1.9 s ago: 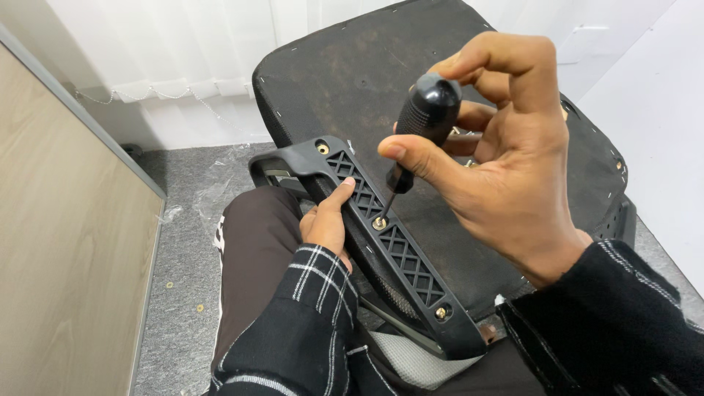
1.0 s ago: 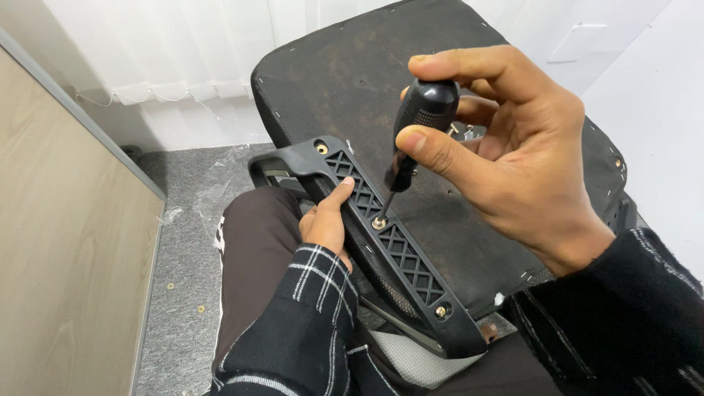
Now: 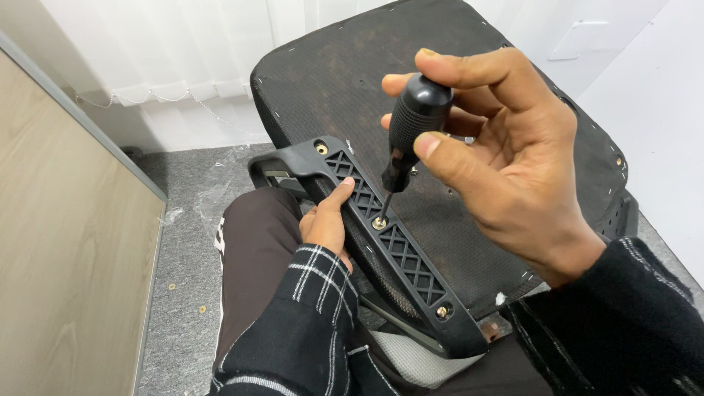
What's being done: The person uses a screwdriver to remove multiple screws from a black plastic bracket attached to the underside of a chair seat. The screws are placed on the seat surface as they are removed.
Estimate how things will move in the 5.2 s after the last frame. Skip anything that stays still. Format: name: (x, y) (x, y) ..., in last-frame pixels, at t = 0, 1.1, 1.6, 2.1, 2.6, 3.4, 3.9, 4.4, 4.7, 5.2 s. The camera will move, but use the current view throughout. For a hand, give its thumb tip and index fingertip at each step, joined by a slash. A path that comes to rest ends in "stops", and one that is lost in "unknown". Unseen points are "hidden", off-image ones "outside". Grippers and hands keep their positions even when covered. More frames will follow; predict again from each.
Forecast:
black-handled screwdriver: (408, 134) (408, 128) (405, 135) (411, 130) (409, 126) (425, 134) (423, 127) (403, 128) (411, 123) (414, 124)
right hand: (421, 138)/(425, 71) (419, 132)/(431, 73) (417, 139)/(433, 81) (412, 141)/(441, 80) (419, 142)/(443, 78) (398, 155)/(414, 78) (424, 131)/(435, 50) (413, 131)/(416, 61) (412, 123)/(432, 63) (395, 143)/(449, 49)

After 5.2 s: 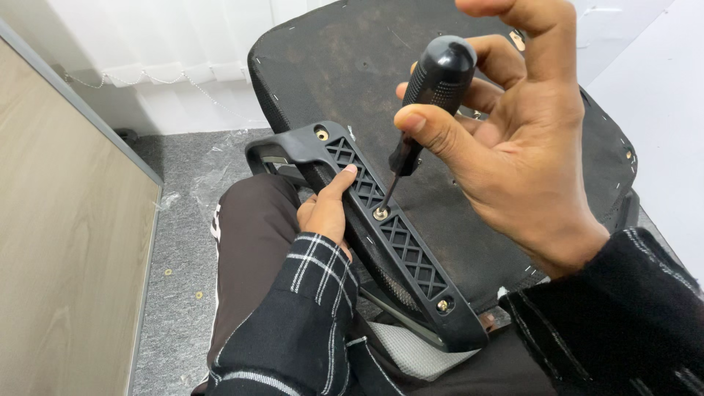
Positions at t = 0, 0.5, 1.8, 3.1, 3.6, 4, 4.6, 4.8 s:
black-handled screwdriver: (425, 108) (427, 106) (417, 107) (411, 113) (412, 109) (415, 102) (425, 108) (423, 107)
right hand: (404, 128)/(467, 25) (413, 111)/(450, 42) (419, 104)/(430, 44) (411, 127)/(434, 53) (401, 132)/(444, 53) (403, 118)/(458, 50) (413, 114)/(473, 46) (398, 115)/(468, 41)

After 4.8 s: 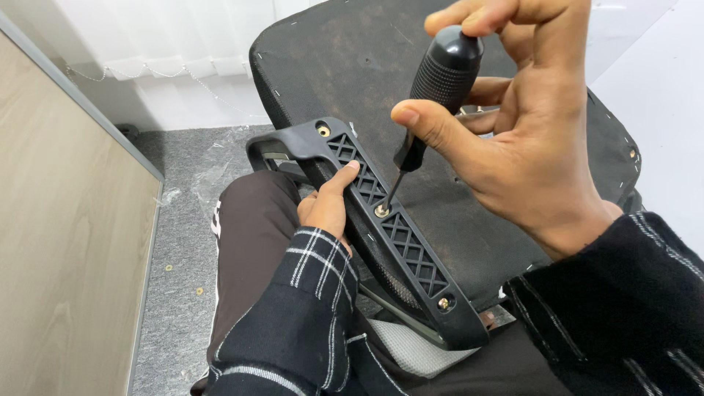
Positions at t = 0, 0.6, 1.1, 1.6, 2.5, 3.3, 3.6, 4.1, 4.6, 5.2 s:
black-handled screwdriver: (429, 102) (430, 105) (431, 104) (432, 116) (424, 112) (421, 115) (417, 117) (423, 103) stops
right hand: (404, 111)/(476, 36) (429, 131)/(454, 41) (424, 128)/(457, 40) (404, 143)/(456, 56) (427, 136)/(430, 26) (417, 143)/(413, 30) (415, 149)/(414, 43) (429, 123)/(430, 34) (416, 118)/(448, 35) (449, 113)/(449, 45)

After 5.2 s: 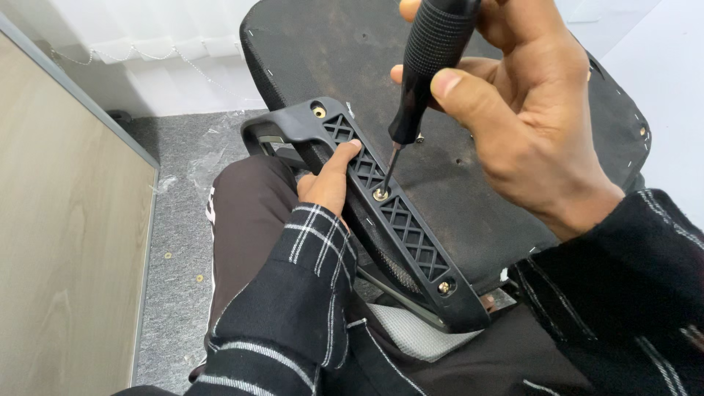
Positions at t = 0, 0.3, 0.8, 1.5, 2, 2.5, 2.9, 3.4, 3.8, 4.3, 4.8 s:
black-handled screwdriver: (424, 68) (421, 68) (427, 72) (428, 72) (431, 70) (427, 84) (441, 81) (436, 88) (434, 88) stops
left hand: (354, 144)/(341, 158) (357, 135)/(347, 149) (351, 126)/(338, 144) (355, 125)/(334, 145) (354, 127)/(333, 144) (355, 125)/(333, 147) (358, 127)/(334, 150) (360, 129)/(336, 153) stops
right hand: (446, 81)/(446, 4) (444, 72)/(444, 7) (452, 77)/(453, 16) (447, 83)/(462, 25) (424, 78)/(448, 26) (418, 102)/(437, 36) (427, 95)/(456, 24) (416, 102)/(449, 15) (411, 105)/(447, 7) (444, 89)/outside (417, 97)/(432, 5)

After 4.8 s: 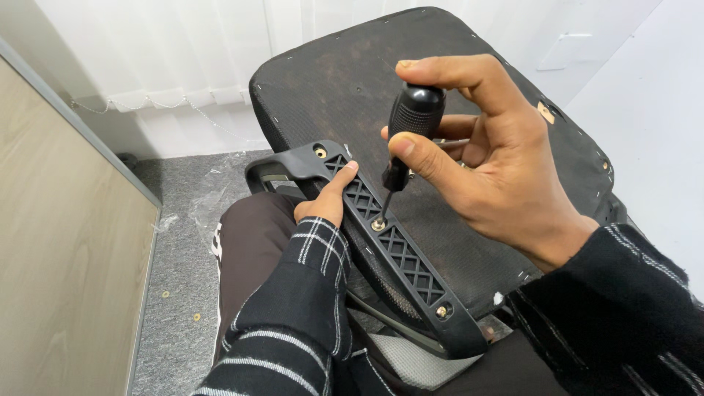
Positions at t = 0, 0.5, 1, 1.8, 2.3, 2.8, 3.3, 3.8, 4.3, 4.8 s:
right hand: (399, 148)/(408, 79) (409, 146)/(402, 75) (421, 141)/(414, 72) (391, 160)/(403, 95) (419, 141)/(421, 87) (404, 151)/(419, 89) (414, 152)/(407, 85) (412, 150)/(412, 84) (401, 148)/(413, 81) (406, 154)/(427, 89)

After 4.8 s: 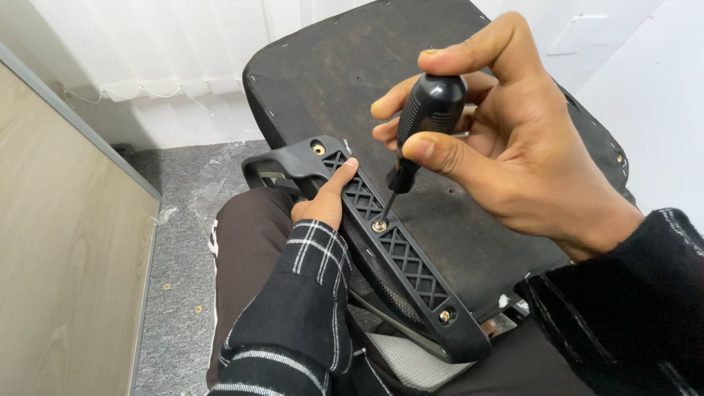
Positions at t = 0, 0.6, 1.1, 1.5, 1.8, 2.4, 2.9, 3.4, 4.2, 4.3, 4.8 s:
black-handled screwdriver: (420, 136) (423, 129) (426, 122) (415, 129) (408, 131) (421, 134) (421, 130) (406, 129) (421, 122) (422, 121) (402, 122)
right hand: (410, 150)/(433, 78) (402, 137)/(442, 58) (427, 120)/(463, 56) (387, 137)/(438, 64) (427, 139)/(402, 48) (408, 144)/(413, 65) (409, 139)/(413, 59) (383, 158)/(394, 43) (388, 130)/(427, 53) (383, 135)/(427, 53) (409, 133)/(394, 35)

